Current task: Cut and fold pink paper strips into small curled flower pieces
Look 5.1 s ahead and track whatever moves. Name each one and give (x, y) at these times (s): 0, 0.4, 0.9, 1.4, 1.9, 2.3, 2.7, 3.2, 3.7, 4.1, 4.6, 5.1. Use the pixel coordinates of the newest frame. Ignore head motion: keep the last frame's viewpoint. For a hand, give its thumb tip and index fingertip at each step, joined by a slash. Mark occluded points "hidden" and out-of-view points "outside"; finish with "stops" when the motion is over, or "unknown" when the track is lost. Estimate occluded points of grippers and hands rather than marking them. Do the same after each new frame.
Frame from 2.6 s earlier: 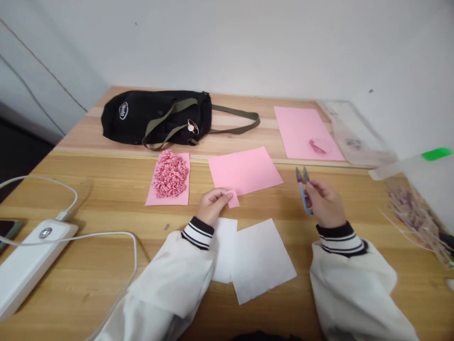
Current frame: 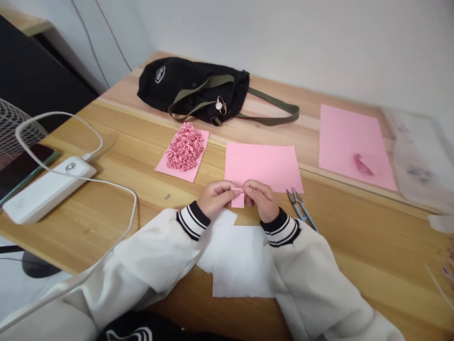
small pink paper piece: (238, 197) (239, 199) (240, 197) (240, 196) (241, 195) (240, 193) (241, 194) (242, 194) (241, 193) (240, 191) (239, 189) (236, 186)
left hand: (242, 190)/(236, 200) (245, 193)/(236, 203) (245, 202)/(243, 207) (241, 203)/(232, 208) (242, 201)/(234, 210) (241, 199)/(234, 206) (241, 200)/(234, 208) (241, 200)/(234, 208) (240, 199)/(233, 207) (238, 197)/(232, 205) (238, 196)/(231, 204) (238, 192)/(231, 201)

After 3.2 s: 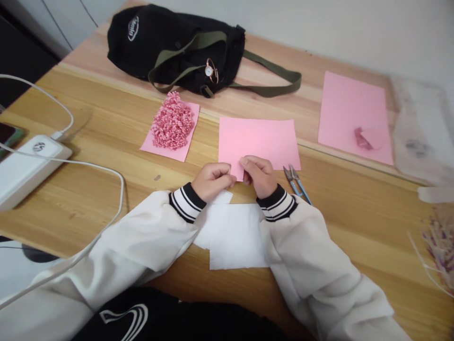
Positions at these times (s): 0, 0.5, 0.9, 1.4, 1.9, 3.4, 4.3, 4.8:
small pink paper piece: (237, 171) (236, 170) (234, 168) (233, 166) stops
left hand: (236, 178)/(229, 187) (236, 176)/(228, 185) (233, 175)/(227, 184) (233, 173)/(225, 182) (232, 169)/(225, 179) stops
right hand: (239, 156)/(245, 176) (236, 162)/(245, 175) (236, 164)/(248, 176) (237, 167)/(245, 175) stops

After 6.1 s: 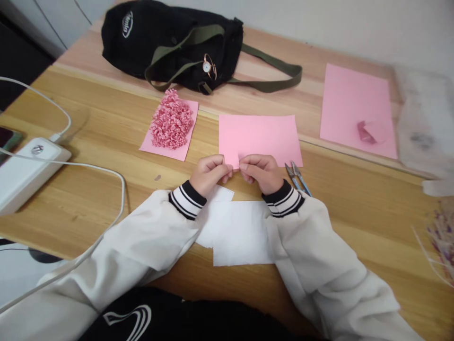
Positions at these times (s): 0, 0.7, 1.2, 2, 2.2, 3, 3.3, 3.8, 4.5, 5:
left hand: (234, 167)/(229, 176) (234, 171)/(230, 178) (234, 171)/(230, 178) (233, 172)/(229, 179) (234, 172)/(230, 178) (235, 171)/(230, 178) (234, 170)/(230, 177) (236, 170)/(228, 176) (234, 162)/(228, 163) (235, 164)/(230, 163)
right hand: (238, 164)/(240, 172) (235, 168)/(240, 173) (236, 168)/(241, 174) (235, 169)/(242, 173) (235, 169)/(242, 173) (234, 170)/(242, 172) (238, 168)/(239, 168) (235, 169)/(241, 170) (232, 172)/(241, 172) (230, 174)/(240, 174)

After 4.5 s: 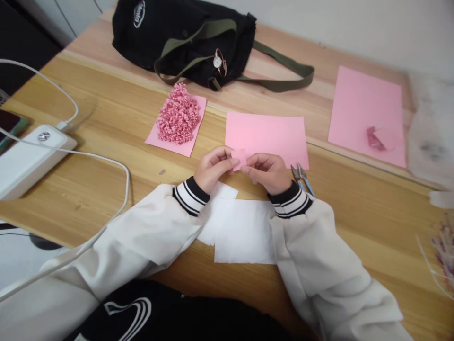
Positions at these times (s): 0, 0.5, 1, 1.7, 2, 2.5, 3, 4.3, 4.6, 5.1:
left hand: (242, 160)/(234, 161) (243, 163)/(237, 161) (246, 165)/(239, 163) (246, 168)/(239, 167) (244, 167)/(236, 169) (246, 168)/(239, 167) (242, 167)/(236, 169) (241, 168)/(233, 170) (243, 165)/(235, 169) (251, 169)/(241, 175)
right hand: (239, 171)/(247, 171) (237, 173)/(247, 173) (236, 176)/(247, 174) (234, 180)/(248, 176) (237, 183)/(246, 176) (238, 176)/(247, 177) (245, 169)/(247, 173) (239, 175)/(247, 175) (238, 174)/(247, 176) (243, 169)/(250, 175)

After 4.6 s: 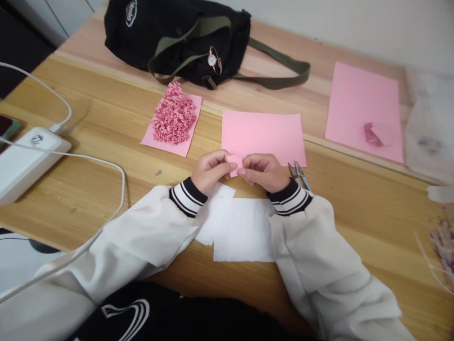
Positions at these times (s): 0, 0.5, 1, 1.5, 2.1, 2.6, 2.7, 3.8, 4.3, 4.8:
left hand: (239, 164)/(231, 169) (246, 168)/(237, 174) stops
right hand: (234, 174)/(243, 175) (238, 168)/(246, 174) (243, 168)/(244, 172) (242, 166)/(246, 173) (238, 166)/(245, 173) (240, 166)/(245, 173) stops

